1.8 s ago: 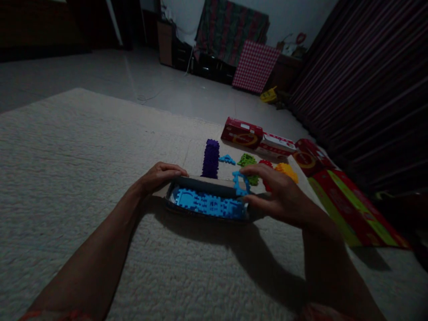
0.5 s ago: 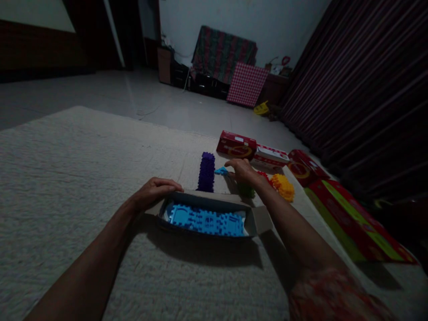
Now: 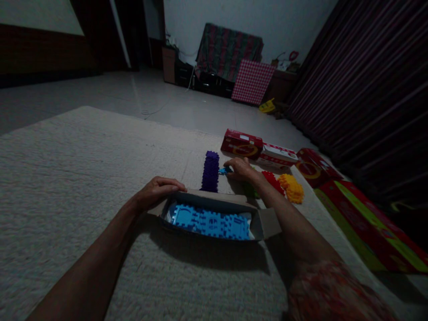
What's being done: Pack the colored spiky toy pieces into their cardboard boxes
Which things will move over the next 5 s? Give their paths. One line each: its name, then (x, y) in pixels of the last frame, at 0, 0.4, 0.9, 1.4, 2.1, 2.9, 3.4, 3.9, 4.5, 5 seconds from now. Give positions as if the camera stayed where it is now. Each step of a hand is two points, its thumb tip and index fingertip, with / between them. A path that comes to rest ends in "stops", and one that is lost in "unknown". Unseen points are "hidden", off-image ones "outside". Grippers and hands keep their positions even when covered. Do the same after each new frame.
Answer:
blue cardboard box: (210, 218) (210, 218) (207, 217) (206, 217) (210, 219) (209, 217) (200, 215) (208, 217) (210, 217) (212, 217)
light blue spiky piece: (226, 169) (237, 163) (243, 228) (245, 228) hidden hidden hidden hidden hidden hidden
light blue spiky piece: (223, 173) (223, 173) (223, 173) (223, 173) (226, 170) (233, 185) (219, 222) hidden hidden hidden
left hand: (179, 190)/(183, 192) (179, 190)/(183, 192) (180, 190)/(183, 192) (180, 190)/(183, 193) (180, 190)/(183, 193) (179, 190)/(182, 192) (179, 190)/(184, 192) (179, 190)/(184, 192) (178, 189)/(182, 190) (175, 188)/(179, 178)
right hand: (229, 173)/(224, 168) (240, 169)/(237, 160) (248, 228)/(241, 217) (252, 228)/(244, 216) (231, 172)/(227, 168) (240, 191)/(234, 180) (219, 228)/(209, 214) (247, 226)/(239, 212) (265, 203)/(259, 192) (288, 215)/(284, 203)

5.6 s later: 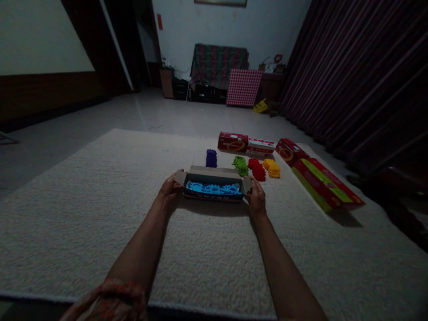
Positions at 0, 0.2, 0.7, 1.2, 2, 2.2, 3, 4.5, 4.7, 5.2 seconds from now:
left hand: (183, 172)/(182, 171) (187, 175)/(183, 168) (191, 178)/(186, 164) (190, 177)/(191, 171) (186, 180)/(190, 173) (190, 182)/(191, 176) (190, 184)/(190, 179) (188, 185)/(188, 183) (188, 187)/(191, 182) (188, 187)/(194, 180)
right hand: (252, 180)/(246, 177) (242, 182)/(243, 176) (238, 183)/(243, 173) unknown

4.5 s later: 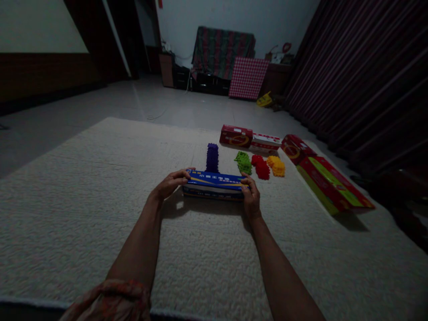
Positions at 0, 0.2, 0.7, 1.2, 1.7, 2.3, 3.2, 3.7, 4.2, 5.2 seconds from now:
blue cardboard box: (214, 185) (214, 185) (214, 186) (213, 185) (215, 185) (214, 180) (192, 130) (196, 134) (197, 133) (201, 133)
left hand: (188, 182)/(188, 179) (188, 184)/(191, 179) (187, 184)/(194, 177) (189, 191)/(194, 168) (191, 189)/(195, 166) (191, 184)/(194, 162) (182, 134)/(177, 122) (186, 137)/(180, 124) (188, 139)/(185, 132) (215, 162)/(216, 156)
right hand: (243, 186)/(242, 184) (243, 186)/(241, 183) (242, 187)/(240, 183) (242, 184)/(240, 181) (244, 184)/(243, 176) (247, 180)/(243, 172) (226, 163)/(220, 158) (225, 168)/(218, 164) (224, 169)/(218, 165) (228, 187)/(222, 183)

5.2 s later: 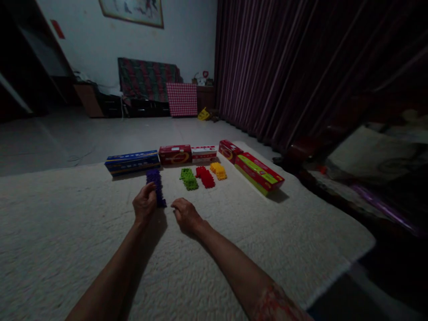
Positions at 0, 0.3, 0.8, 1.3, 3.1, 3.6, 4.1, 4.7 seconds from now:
red and green cardboard box: (258, 172) (258, 172) (258, 171) (254, 183) (197, 213) (197, 216) (197, 211) (199, 211)
left hand: (153, 191)/(154, 184) (167, 202)/(168, 192) (172, 204)/(173, 196) (172, 205)/(175, 198) (149, 218)/(156, 207) (158, 221)/(156, 205) (157, 198)/(160, 197) (168, 194)/(169, 198)
right hand: (178, 211)/(169, 210) (225, 187)/(222, 178) (248, 175)/(245, 170) (256, 185)/(252, 183) (202, 222)/(192, 211) (200, 212)/(191, 209) (205, 205)/(195, 189) (205, 200)/(200, 193)

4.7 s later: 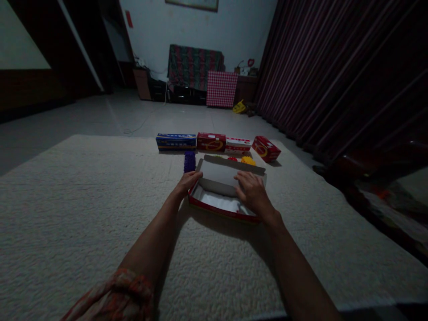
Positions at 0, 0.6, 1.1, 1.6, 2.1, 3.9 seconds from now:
red and green cardboard box: (225, 196) (222, 202) (206, 205) (204, 205) (215, 203) (168, 197)
left hand: (205, 173)/(203, 177) (198, 184)/(203, 171) (181, 187)/(183, 186) (180, 186)/(183, 186) (191, 182)/(193, 177) (141, 178)/(145, 180)
right hand: (238, 186)/(233, 179) (240, 193)/(228, 186) (224, 193)/(214, 189) (226, 192)/(218, 191) (230, 191)/(225, 188) (187, 183)/(182, 177)

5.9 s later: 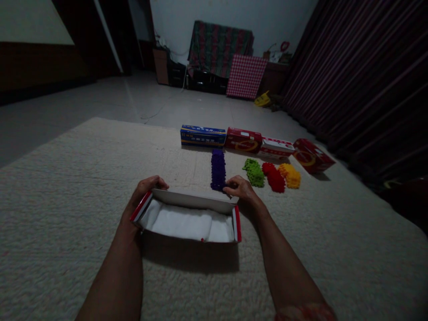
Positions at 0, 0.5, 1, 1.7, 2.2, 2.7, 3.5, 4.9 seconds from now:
purple spiky piece: (219, 185) (225, 188) (224, 189) (222, 187) (223, 187) (222, 173) (222, 176) (170, 220)
right hand: (225, 188)/(226, 186) (231, 192)/(228, 187) (231, 192)/(227, 189) (227, 177)/(222, 170) (227, 177)/(224, 175) (229, 173)/(230, 172) (227, 174)/(228, 172) (198, 201)/(194, 206)

